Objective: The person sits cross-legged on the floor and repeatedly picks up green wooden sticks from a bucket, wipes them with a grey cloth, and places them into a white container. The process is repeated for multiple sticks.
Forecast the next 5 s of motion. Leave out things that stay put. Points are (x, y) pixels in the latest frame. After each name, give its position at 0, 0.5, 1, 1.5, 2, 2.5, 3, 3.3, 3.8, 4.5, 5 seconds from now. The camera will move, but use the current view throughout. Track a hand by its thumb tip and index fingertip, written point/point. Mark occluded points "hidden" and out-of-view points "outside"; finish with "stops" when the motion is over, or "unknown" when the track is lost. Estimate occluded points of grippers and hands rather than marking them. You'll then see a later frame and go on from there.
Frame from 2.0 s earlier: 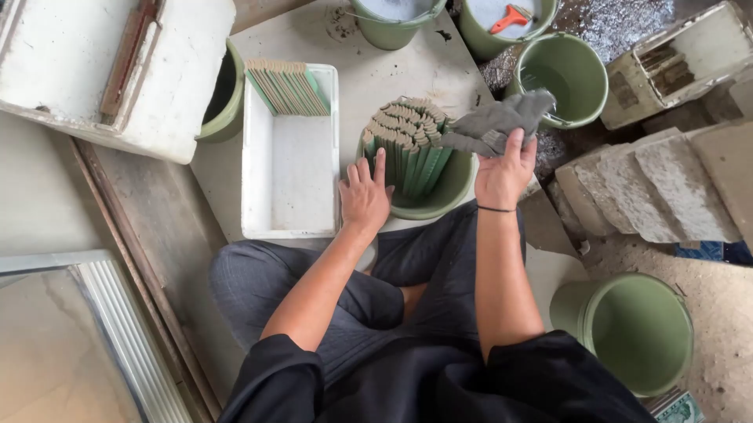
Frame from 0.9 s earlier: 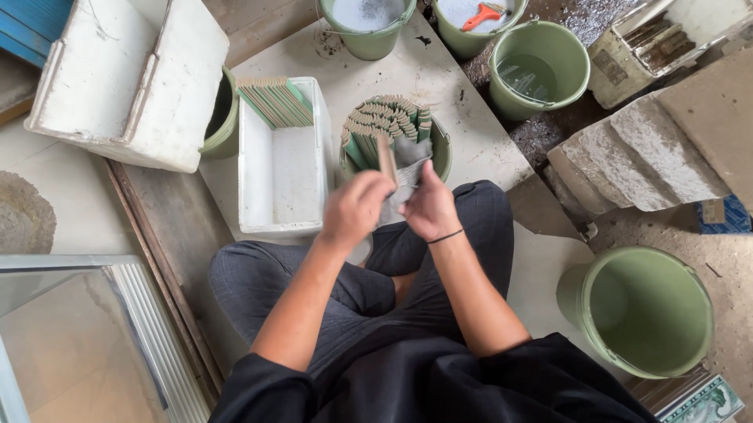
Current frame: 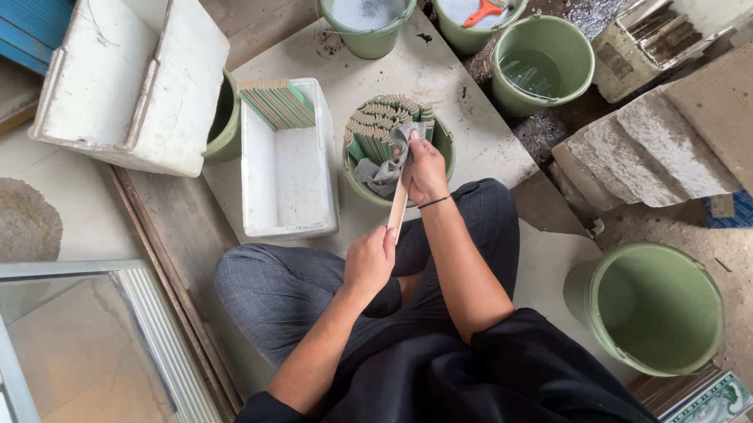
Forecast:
grey cloth: (386, 167) (443, 128) (388, 152) (386, 167) (364, 206) (406, 195) (436, 151) (404, 181) (431, 145) (414, 160) (406, 146)
green wooden stick: (402, 192) (364, 169) (401, 187) (389, 157) (376, 187) (350, 168) (392, 161) (414, 193) (403, 208) (397, 197) (406, 200)
left hand: (393, 231)/(389, 242) (364, 217)/(363, 234) (394, 224)/(387, 237) (379, 210)/(373, 224) (351, 140)/(351, 169) (297, 160)/(316, 157) (368, 212)/(367, 201) (399, 233)/(400, 226) (375, 251)/(386, 245) (382, 234)/(392, 224) (381, 244)/(391, 235)
right hand: (415, 133)/(406, 137) (487, 116)/(453, 96) (414, 122)/(442, 104) (409, 132)/(403, 117) (366, 174)/(368, 131) (412, 166)/(400, 152) (471, 133)/(458, 117) (452, 125)/(432, 110) (487, 112)/(463, 105) (450, 135)/(430, 130) (447, 119)/(434, 101)

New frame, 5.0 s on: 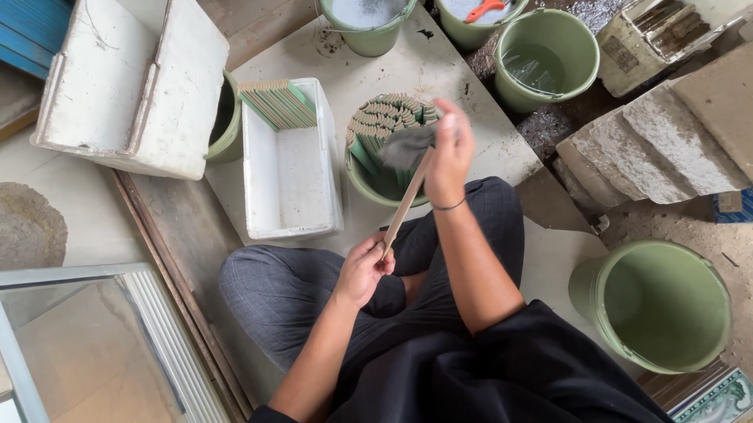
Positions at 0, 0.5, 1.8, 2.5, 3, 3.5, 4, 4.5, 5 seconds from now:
grey cloth: (408, 147) (393, 168) (393, 222) (390, 215) (384, 217) (383, 221) (387, 218) (393, 219) (421, 203)
green wooden stick: (408, 200) (394, 180) (238, 132) (258, 117) stops
left hand: (384, 244)/(394, 235) (396, 229)/(404, 217) (183, 119)/(196, 119) (249, 105)/(245, 108) (249, 107)/(239, 94) (250, 108)/(239, 97) (252, 111)/(232, 96) (335, 143)/(330, 135) (379, 164)/(378, 159)
right hand: (449, 118)/(436, 101) (415, 150)/(399, 146) (390, 204)/(386, 184) (386, 200)/(383, 187) (380, 202)/(378, 191) (380, 206)/(377, 194) (382, 203)/(379, 192) (390, 206)/(385, 189) (428, 175)/(408, 178)

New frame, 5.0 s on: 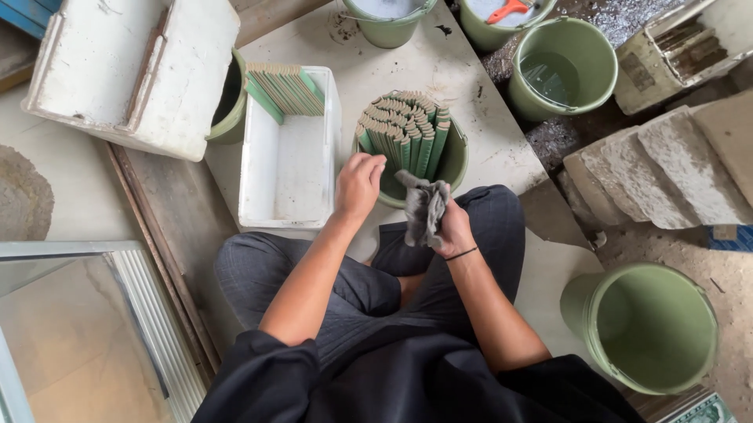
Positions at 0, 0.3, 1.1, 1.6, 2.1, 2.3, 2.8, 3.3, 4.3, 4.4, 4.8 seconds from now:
grey cloth: (424, 208) (388, 194) (430, 153) (401, 165) (431, 164) (388, 180) (400, 204) (395, 228) (464, 193) (462, 196) (425, 205)
green wooden stick: hidden (407, 200) (410, 209) (406, 201) (390, 179) (409, 183) (389, 166) (315, 199) (262, 139) (245, 116) (271, 105)
left hand: (384, 164)/(384, 159) (419, 237)/(416, 239) (391, 255)/(388, 284) (390, 239)/(389, 269) (371, 229)/(379, 257) (396, 233)/(400, 257) (347, 188)/(353, 218) (238, 162)/(274, 142) (221, 126)/(213, 111) (228, 101)/(224, 92) (268, 92)/(262, 86)
right hand: (434, 181)/(413, 181) (403, 177)/(417, 160) (445, 129)/(429, 137) (427, 133)/(414, 142) (446, 138)/(418, 142) (420, 150)/(404, 161) (388, 192)/(384, 192) (388, 235)/(397, 238) (463, 186)/(447, 187) (462, 180)/(446, 192) (422, 194)/(412, 199)

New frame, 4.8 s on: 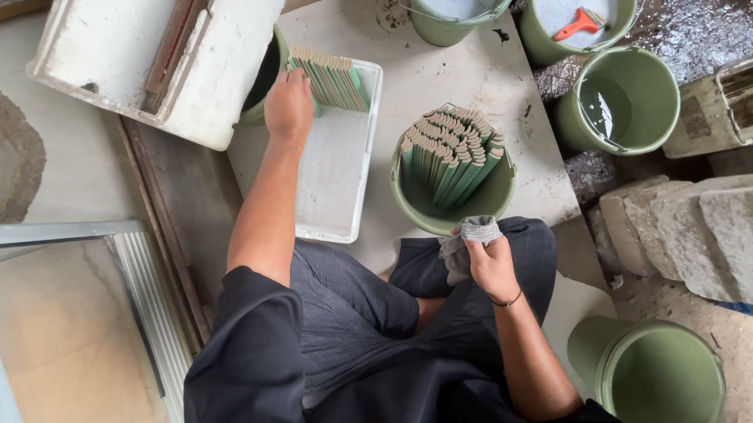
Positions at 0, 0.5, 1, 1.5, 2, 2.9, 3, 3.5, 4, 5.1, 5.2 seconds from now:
left hand: (306, 80)/(300, 72) (306, 75)/(293, 57) (273, 85)/(286, 81) (269, 82)/(286, 84) (297, 89)/(287, 54) (268, 57)/(296, 41) (273, 53)/(295, 42) (280, 49)/(299, 38) (302, 50)/(298, 44) (298, 77)/(299, 83) (293, 75)/(294, 88)

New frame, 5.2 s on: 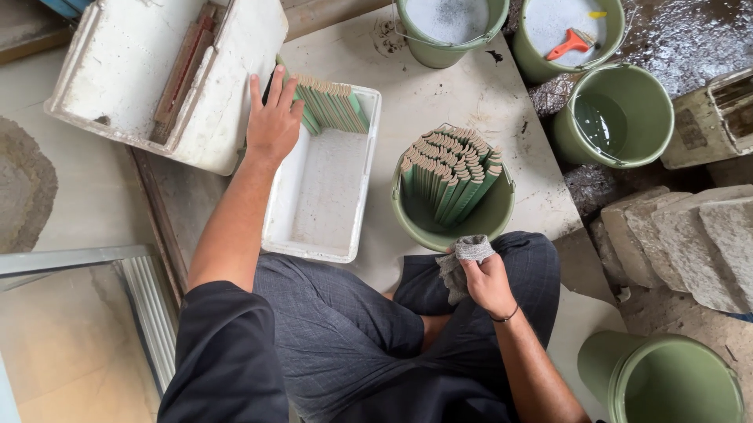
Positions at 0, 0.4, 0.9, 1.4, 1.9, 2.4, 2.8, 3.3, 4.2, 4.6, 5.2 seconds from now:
grey cloth: (462, 261) (463, 261) (464, 262) (463, 261) (468, 273) (496, 292) (493, 295) (483, 292) (430, 223) (442, 219) (459, 211)
green wooden stick: hidden hidden hidden hidden hidden hidden hidden (406, 185) (434, 232) (443, 263) (451, 256)
left hand: (292, 101)/(294, 113) (292, 102)/(295, 106) (297, 111)/(295, 89) (298, 106)/(287, 84) (379, 172)/(382, 162) (409, 195)/(408, 172) (418, 209)/(407, 177) (416, 197)/(415, 193) (424, 268)/(428, 284) (438, 306)/(424, 315) (436, 305)/(419, 311)
right hand: (462, 251)/(447, 250) (461, 248)/(448, 250) (458, 251)/(446, 254) (459, 251)/(446, 254) (464, 261)/(451, 262) (499, 276)/(481, 275) (494, 279)/(478, 280) (499, 270)/(487, 271) (432, 221)/(434, 225) (456, 203)/(451, 193) (475, 203)/(473, 190)

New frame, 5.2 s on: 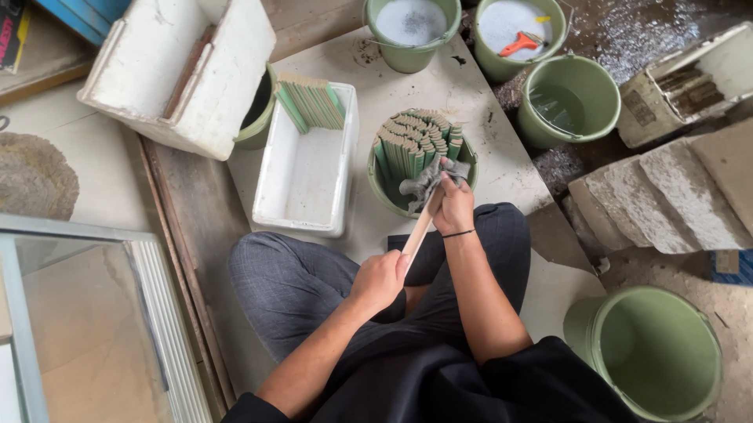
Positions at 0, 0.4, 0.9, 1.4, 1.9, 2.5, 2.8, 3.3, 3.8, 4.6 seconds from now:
grey cloth: (431, 184) (430, 192) (421, 203) (392, 201) (397, 209) (411, 264) (394, 219) (421, 218) (424, 208) (460, 190)
green wooden stick: (424, 221) (431, 235) (429, 233) (414, 205) (409, 194) (323, 197) (420, 240) (435, 224) (408, 191) (420, 190)
left hand: (409, 259)/(396, 270) (426, 270)/(415, 286) (427, 270)/(416, 285) (414, 244)/(404, 256) (391, 224)/(385, 249) (279, 169)/(300, 175) (446, 276)/(448, 264) (425, 269)/(424, 261) (402, 238)/(401, 231) (384, 231)/(386, 216)
right hand: (444, 175)/(442, 165) (443, 165)/(438, 158) (438, 169)/(427, 179) (418, 178)/(415, 177) (399, 207)/(397, 202) (396, 250)/(396, 266) (413, 210)/(409, 226) (452, 186)/(441, 178) (422, 201)/(422, 177) (494, 169)/(455, 148)

